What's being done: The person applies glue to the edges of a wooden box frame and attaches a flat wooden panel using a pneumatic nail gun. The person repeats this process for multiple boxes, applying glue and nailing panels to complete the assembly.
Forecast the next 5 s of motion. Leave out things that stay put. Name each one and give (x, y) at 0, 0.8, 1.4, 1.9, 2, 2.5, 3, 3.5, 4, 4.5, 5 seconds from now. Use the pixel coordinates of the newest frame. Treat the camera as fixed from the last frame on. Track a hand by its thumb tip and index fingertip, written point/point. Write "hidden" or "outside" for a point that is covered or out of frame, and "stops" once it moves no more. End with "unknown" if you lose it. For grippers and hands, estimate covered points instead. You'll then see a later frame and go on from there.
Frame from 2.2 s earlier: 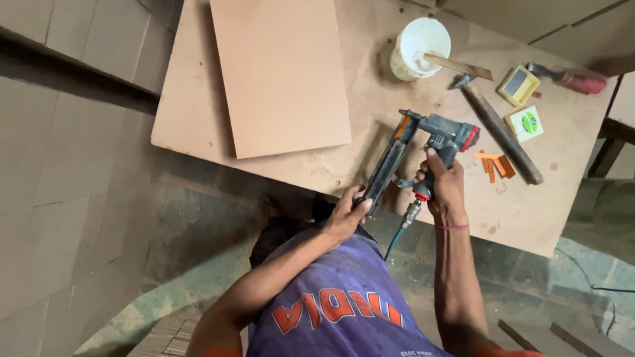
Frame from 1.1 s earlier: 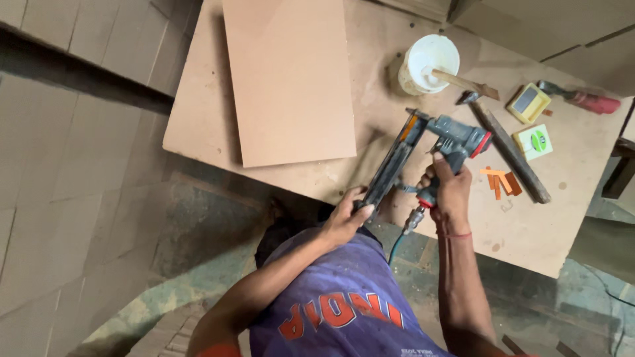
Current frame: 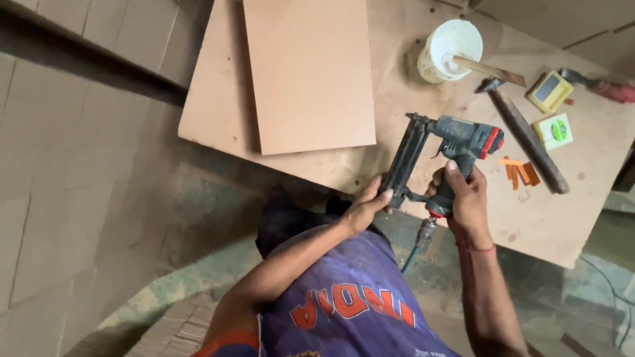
grey and red pneumatic nail gun: (443, 159) (354, 177) (345, 179) (344, 179) (339, 181) (325, 183) (307, 185) (399, 173) (397, 146) (397, 145) (390, 151)
wooden box with flat top panel: (311, 67) (321, 73) (322, 79) (322, 79) (325, 80) (334, 77) (359, 76) (293, 91) (306, 96) stops
left hand: (391, 191)/(398, 180) (293, 159)/(297, 145) (294, 159)/(298, 146) (292, 156)/(298, 145) (291, 158)/(300, 145) (277, 163)/(298, 136) (306, 11)/outside (241, 126)/(218, 92) (347, 148)/(361, 133) (348, 148)/(361, 133) (339, 146)/(354, 135)
right hand: (451, 161)/(443, 170) (348, 176)/(355, 204) (339, 181)/(348, 206) (339, 182)/(347, 208) (333, 185)/(341, 210) (319, 187)/(331, 211) (303, 192)/(312, 210) (393, 170)/(391, 191) (393, 141)/(397, 175) (393, 141)/(397, 173) (386, 150)/(389, 178)

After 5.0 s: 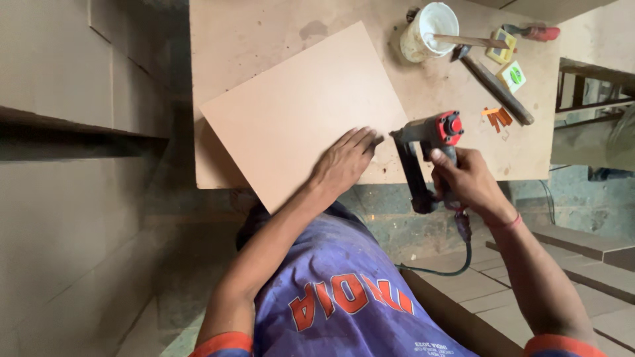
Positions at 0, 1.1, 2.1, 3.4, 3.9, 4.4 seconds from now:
grey and red pneumatic nail gun: (432, 151) (390, 180) (366, 191) (348, 200) (416, 152) (421, 118)
wooden box with flat top panel: (309, 115) (308, 114) (308, 113) (314, 106) (302, 104) (287, 115)
left hand: (364, 156)/(373, 141) (319, 181)/(326, 171) (299, 195)/(303, 186) (281, 202)/(292, 180) (292, 191)/(283, 184) (208, 161)/(170, 148)
right hand: (431, 151)/(436, 173) (390, 182)/(403, 202) (369, 194)/(384, 212) (352, 207)/(371, 223) (403, 158)/(420, 170) (402, 127)/(425, 127)

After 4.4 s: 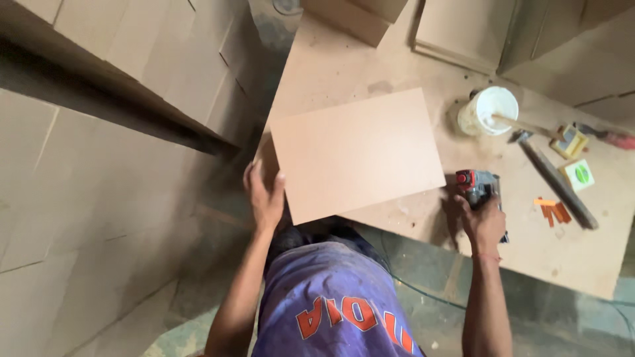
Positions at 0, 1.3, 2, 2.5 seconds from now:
grey and red pneumatic nail gun: (481, 195) (448, 189) stops
wooden box with flat top panel: (355, 154) outside outside outside
left hand: (284, 179)/(260, 162) outside outside (346, 194)/(345, 191)
right hand: (460, 200)/(485, 206) (384, 175)/(382, 164) (416, 216)/(415, 222) (415, 226)/(417, 233)

